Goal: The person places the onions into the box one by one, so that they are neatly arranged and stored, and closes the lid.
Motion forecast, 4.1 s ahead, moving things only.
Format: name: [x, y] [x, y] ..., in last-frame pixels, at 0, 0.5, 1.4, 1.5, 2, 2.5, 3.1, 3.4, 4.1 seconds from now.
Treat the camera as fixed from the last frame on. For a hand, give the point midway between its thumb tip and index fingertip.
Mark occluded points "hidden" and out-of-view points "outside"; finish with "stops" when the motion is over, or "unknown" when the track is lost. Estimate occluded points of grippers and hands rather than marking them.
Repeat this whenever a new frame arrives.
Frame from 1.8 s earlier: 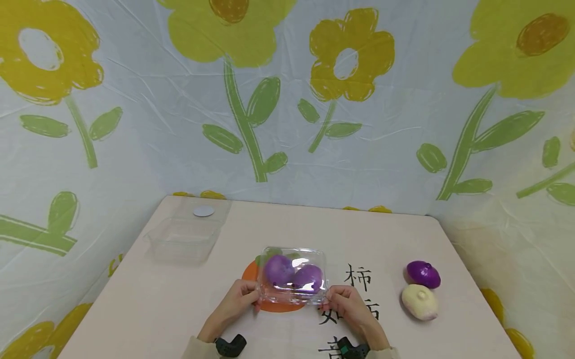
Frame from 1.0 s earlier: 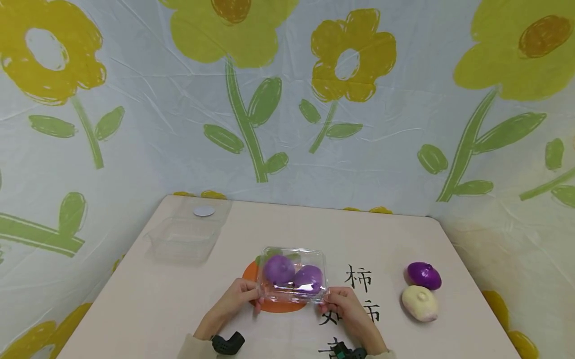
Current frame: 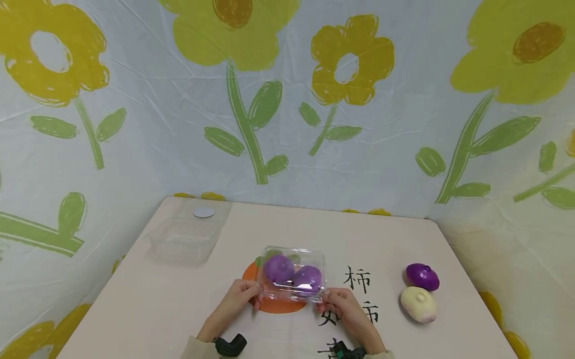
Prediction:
clear plastic box with two purple onions: [293, 274] [296, 265] [294, 233] [294, 230] [292, 219] stops
left hand: [262, 297] [266, 283] [268, 248] [269, 244] [269, 232] [269, 230] [260, 242] [242, 259] [112, 256]
right hand: [322, 301] [323, 289] [319, 252] [318, 249] [317, 239] [318, 237] [321, 240] [303, 249] [245, 253]

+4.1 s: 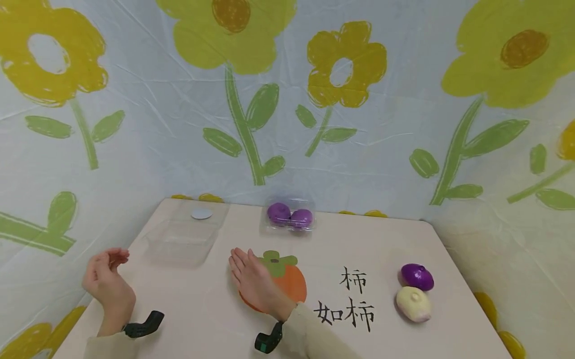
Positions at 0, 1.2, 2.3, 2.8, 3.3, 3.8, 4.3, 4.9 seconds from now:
clear plastic box with white round label: [187, 234] [187, 233] [196, 264] [207, 278] [219, 289] [235, 290] [261, 287] [280, 281]
left hand: [110, 253] [129, 244] [140, 274] [152, 298] [168, 316] [191, 317] [222, 315] [246, 304]

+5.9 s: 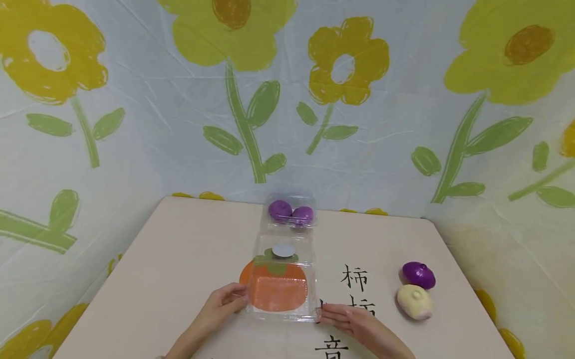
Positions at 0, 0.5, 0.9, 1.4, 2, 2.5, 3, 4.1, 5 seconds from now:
left hand: [248, 295] [252, 294] [253, 295] [252, 288] [253, 282] [257, 281] [259, 286] [257, 294] [258, 295]
right hand: [333, 309] [332, 306] [334, 306] [351, 293] [401, 281] [439, 280] [447, 293] [435, 299] [426, 297]

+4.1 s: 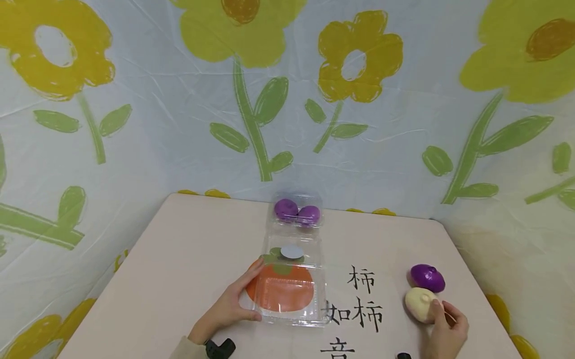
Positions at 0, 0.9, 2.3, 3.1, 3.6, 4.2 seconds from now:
white onion: [422, 304] [424, 305] [410, 302] [399, 293] [381, 281] [362, 274]
right hand: [445, 303] [435, 302] [415, 302] [403, 292] [384, 280] [364, 273]

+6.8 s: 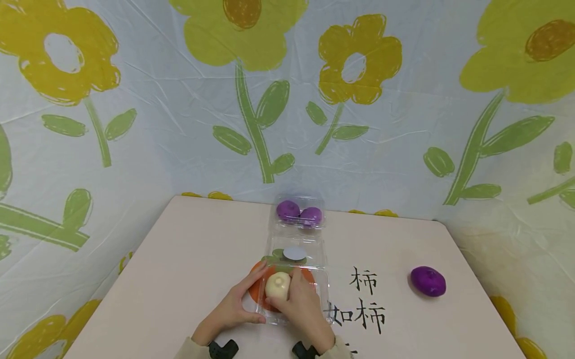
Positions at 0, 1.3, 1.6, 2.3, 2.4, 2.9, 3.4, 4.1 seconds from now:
right hand: [278, 289] [296, 274] [318, 263] [378, 254] [389, 255] [429, 266] [435, 279] [433, 280]

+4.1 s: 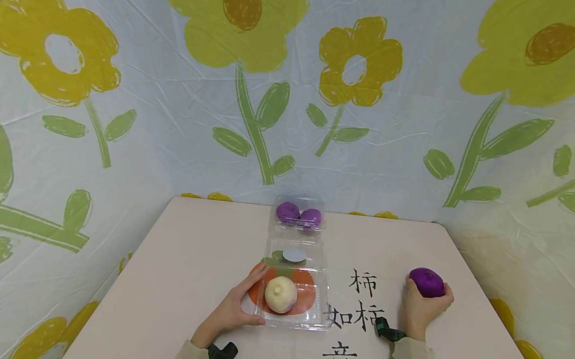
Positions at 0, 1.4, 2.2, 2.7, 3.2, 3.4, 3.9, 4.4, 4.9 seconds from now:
purple onion: [427, 283] [389, 265] [361, 265] [347, 265] [334, 275] [327, 283] [316, 297] [311, 302] [311, 303]
right hand: [432, 283] [397, 265] [367, 266] [352, 267] [337, 277] [329, 284] [316, 299] [310, 302] [312, 294]

